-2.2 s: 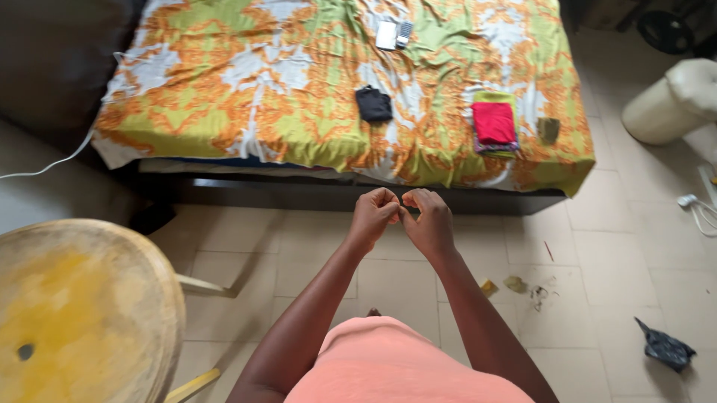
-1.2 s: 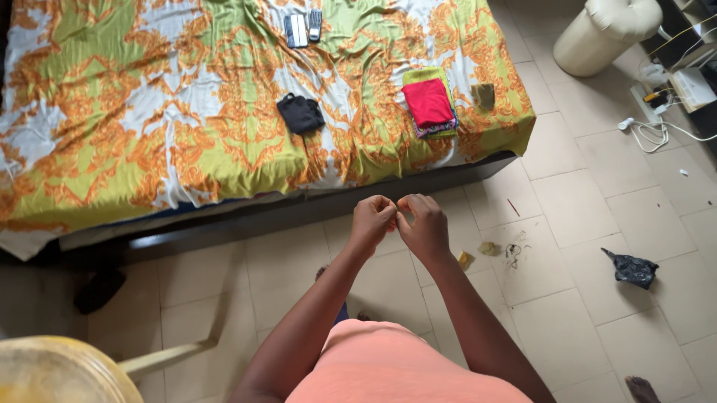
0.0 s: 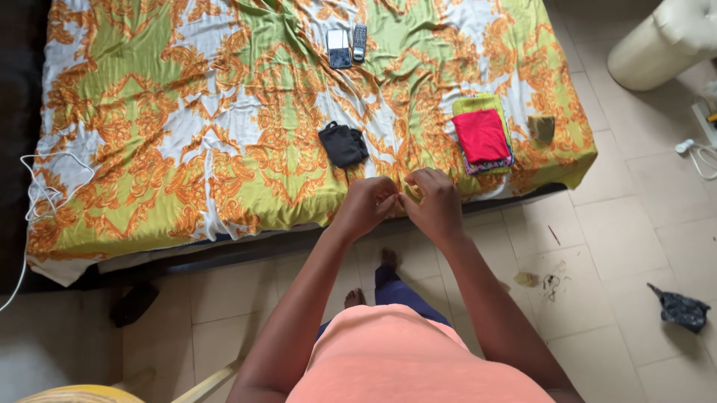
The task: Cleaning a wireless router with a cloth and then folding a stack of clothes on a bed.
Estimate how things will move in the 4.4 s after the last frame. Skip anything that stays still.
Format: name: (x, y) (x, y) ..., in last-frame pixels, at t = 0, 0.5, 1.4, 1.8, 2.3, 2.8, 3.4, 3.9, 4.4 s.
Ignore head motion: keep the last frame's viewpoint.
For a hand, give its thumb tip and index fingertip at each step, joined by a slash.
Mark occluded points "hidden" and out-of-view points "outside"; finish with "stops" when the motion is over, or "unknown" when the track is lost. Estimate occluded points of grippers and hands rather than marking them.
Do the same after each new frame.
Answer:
folded black garment: (343, 146) (343, 146) (343, 146) (343, 146) (341, 148) (342, 151) (349, 147) (383, 145) (453, 164)
left hand: (397, 197)/(394, 193) (407, 148)/(402, 145) (381, 135)/(382, 139) (360, 139)/(361, 145) (350, 163)/(346, 159) (346, 160)/(344, 161) (344, 151)/(331, 155) (380, 141)/(374, 138) (453, 154)/(445, 149)
right hand: (402, 194)/(410, 182) (412, 148)/(417, 132) (387, 131)/(390, 123) (362, 131)/(364, 130) (354, 160)/(363, 150) (348, 161)/(356, 166) (355, 147)/(354, 144) (394, 152)/(392, 146) (459, 165)/(456, 166)

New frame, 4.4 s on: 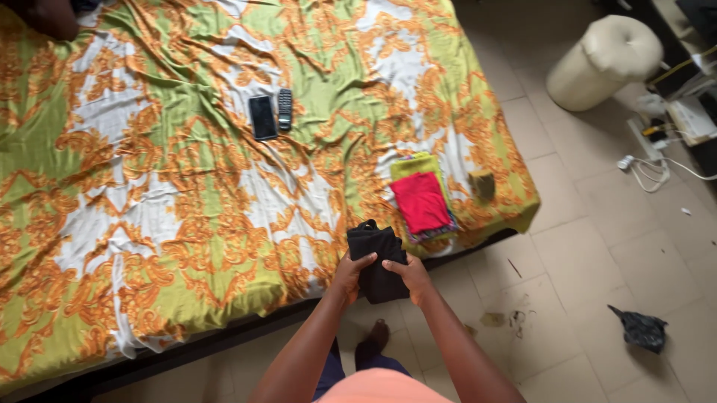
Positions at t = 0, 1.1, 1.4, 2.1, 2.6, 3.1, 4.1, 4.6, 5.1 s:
folded black garment: (378, 263) (447, 276) (442, 254) (436, 226) (428, 211) (420, 203) (409, 206) (408, 206) (413, 201)
left hand: (375, 254)/(370, 241) (439, 253)/(436, 248) (426, 224)/(431, 226) (430, 225)/(424, 216) (421, 213)/(411, 207) (418, 207)/(393, 197) (411, 217)/(392, 207) (410, 215)/(394, 207) (409, 204)/(392, 204)
right hand: (384, 262)/(385, 257) (458, 277)/(455, 271) (452, 253)/(449, 248) (448, 231)/(445, 225) (439, 214)/(435, 209) (434, 207)/(445, 195) (416, 210)/(431, 204) (413, 207)/(431, 194) (422, 199)/(428, 189)

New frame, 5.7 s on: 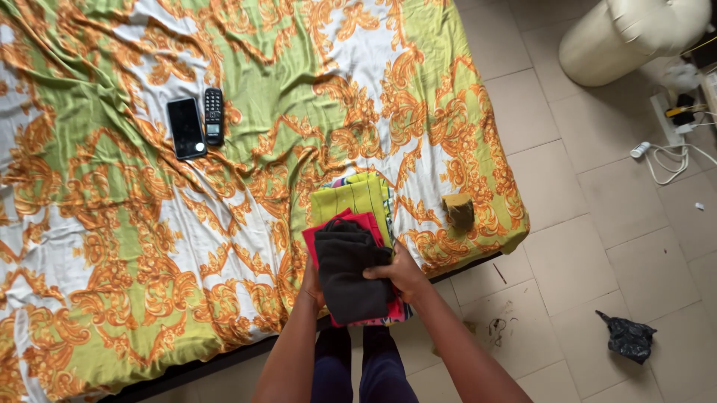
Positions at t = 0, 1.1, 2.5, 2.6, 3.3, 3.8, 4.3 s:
folded black garment: (353, 271) (401, 320) outside outside outside outside outside
stack of folded red, yellow and patterned clothes: (356, 246) (400, 307) outside outside outside outside outside
left hand: (314, 247)/(348, 247) (360, 260)/(401, 264) (666, 377)/(684, 402) (682, 380)/outside outside outside outside
right hand: (366, 274)/(376, 237) (411, 329)/(420, 299) outside outside outside outside outside

